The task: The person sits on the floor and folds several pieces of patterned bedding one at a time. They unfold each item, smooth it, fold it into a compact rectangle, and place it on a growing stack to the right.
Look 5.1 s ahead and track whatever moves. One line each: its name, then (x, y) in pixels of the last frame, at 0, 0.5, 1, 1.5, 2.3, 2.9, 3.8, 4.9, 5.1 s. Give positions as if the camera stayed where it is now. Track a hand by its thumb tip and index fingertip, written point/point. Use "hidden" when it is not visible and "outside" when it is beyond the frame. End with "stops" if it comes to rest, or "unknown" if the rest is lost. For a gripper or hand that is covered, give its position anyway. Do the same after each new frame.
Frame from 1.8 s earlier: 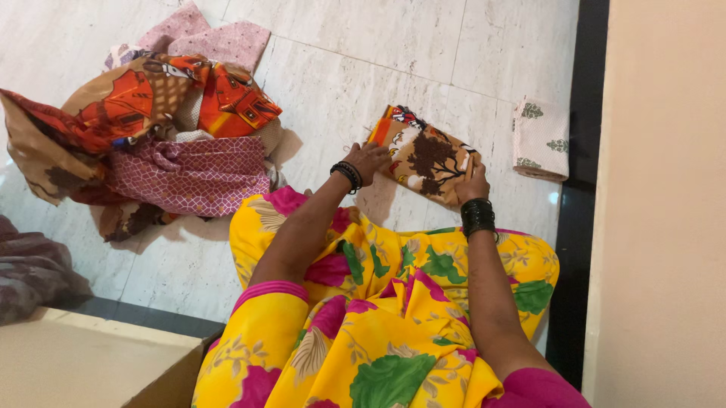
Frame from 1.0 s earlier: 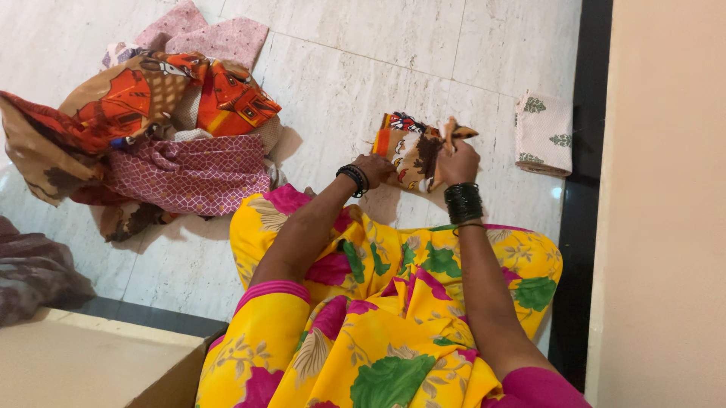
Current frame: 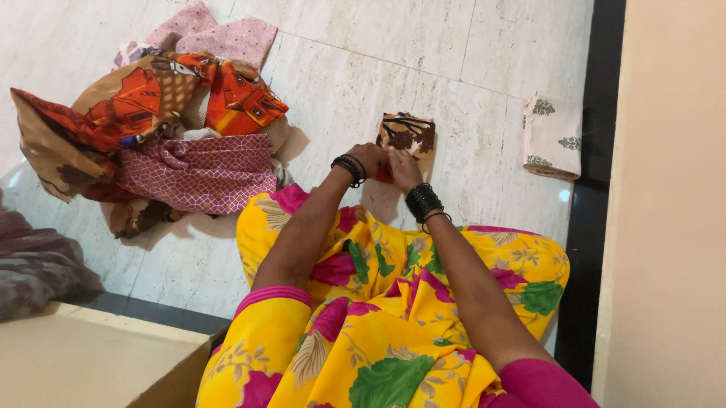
folded brown and orange printed cloth: (408, 144) (408, 142) (403, 145) (403, 147) (411, 151) (416, 156) (657, 77) (550, 144) (550, 144)
left hand: (379, 172)/(383, 167) (396, 179)/(395, 167) (395, 185)/(392, 176) (385, 181)/(391, 181) (382, 185)/(399, 180) (382, 184)/(399, 179) (369, 171)/(389, 165) (363, 163)/(384, 152) (282, 131)/(308, 120)
right hand: (391, 151)/(387, 152) (412, 150)/(407, 141) (389, 149)/(400, 126) (391, 145)/(401, 119) (403, 171)/(415, 145) (420, 175)/(431, 169) (608, 110)/(623, 83) (387, 215)/(416, 168) (387, 215)/(417, 165)

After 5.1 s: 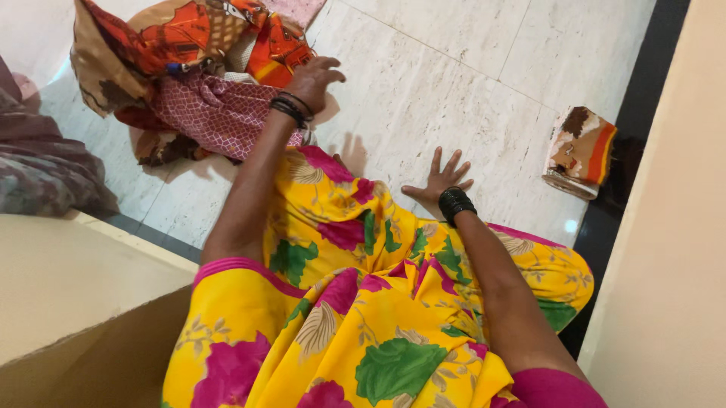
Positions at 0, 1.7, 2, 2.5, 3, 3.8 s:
brown and orange village-print cloth: (153, 48) (417, 47) (466, 120) (445, 149) (439, 151) (432, 161)
left hand: (315, 87)/(342, 81) (384, 33)/(411, 3) (407, 89)/(438, 71) (405, 168)/(425, 134) (413, 147)/(425, 143) (456, 189)/(478, 189)
right hand: (402, 193)/(441, 148) (415, 177)/(441, 150) (481, 161)/(498, 153) (502, 159)/(501, 152) (507, 166)/(508, 159) (474, 180)/(467, 171)

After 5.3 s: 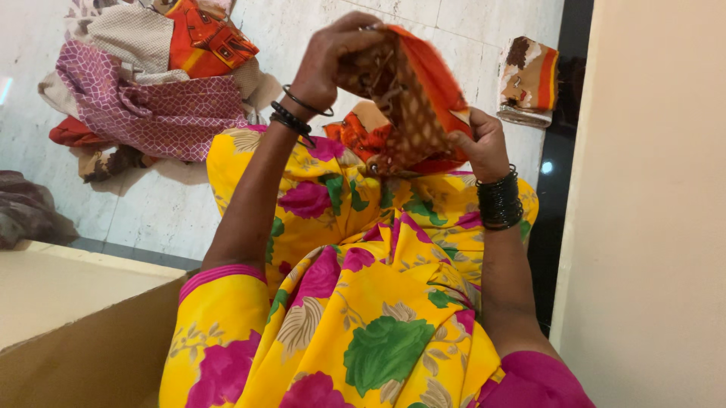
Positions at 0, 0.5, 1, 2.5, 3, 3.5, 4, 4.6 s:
brown and orange village-print cloth: (408, 108) (396, 102) (325, 110) (366, 61) (388, 8) outside (398, 16) (397, 44)
right hand: (453, 134)/(453, 123) (475, 126)/(472, 125) (413, 139)/(415, 134) (534, 60)/(526, 55) outside (674, 34)/(677, 11) (555, 109)/(550, 87) (520, 134)/(519, 130)

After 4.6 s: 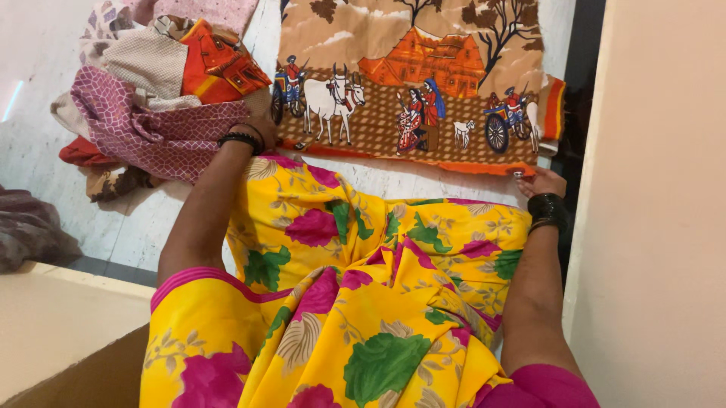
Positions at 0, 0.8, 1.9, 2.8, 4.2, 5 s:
brown and orange village-print cloth: (408, 77) (409, 93) (345, 98) (343, 98) (433, 138) (419, 141)
left hand: (275, 144)/(272, 129) (274, 150)/(265, 140) (275, 137)/(282, 135) (275, 131)/(294, 130) (322, 142)/(329, 132) (324, 144)/(326, 136)
right hand: (532, 166)/(531, 162) (539, 162)/(540, 155) (305, 142)/(306, 136) (303, 141)/(304, 137) (595, 180)/(590, 165) (555, 183)/(549, 176)

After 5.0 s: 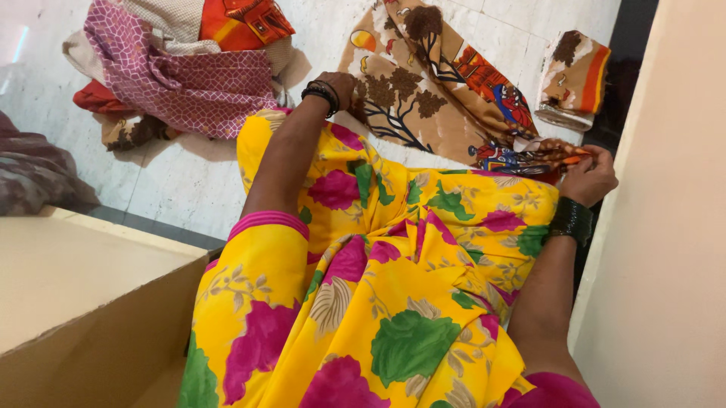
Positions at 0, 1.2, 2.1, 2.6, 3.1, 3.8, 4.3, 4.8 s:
left hand: (345, 101)/(347, 93) (350, 117)/(345, 108) (392, 72)/(397, 54) (348, 81)/(348, 74) (335, 74)/(348, 62) (339, 20)/(352, 19) (349, 71)/(371, 55) (396, 120)/(410, 116)

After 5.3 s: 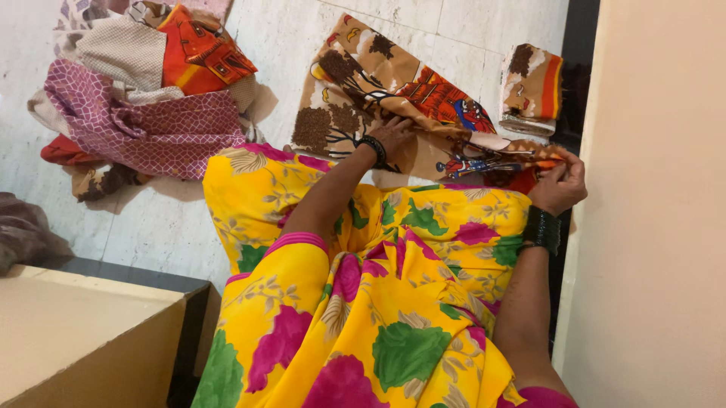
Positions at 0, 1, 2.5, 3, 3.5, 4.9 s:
left hand: (401, 155)/(414, 134) (379, 79)/(391, 77) (333, 112)/(348, 92) (321, 104)/(328, 91) (305, 112)/(317, 97) (314, 105)/(323, 86)

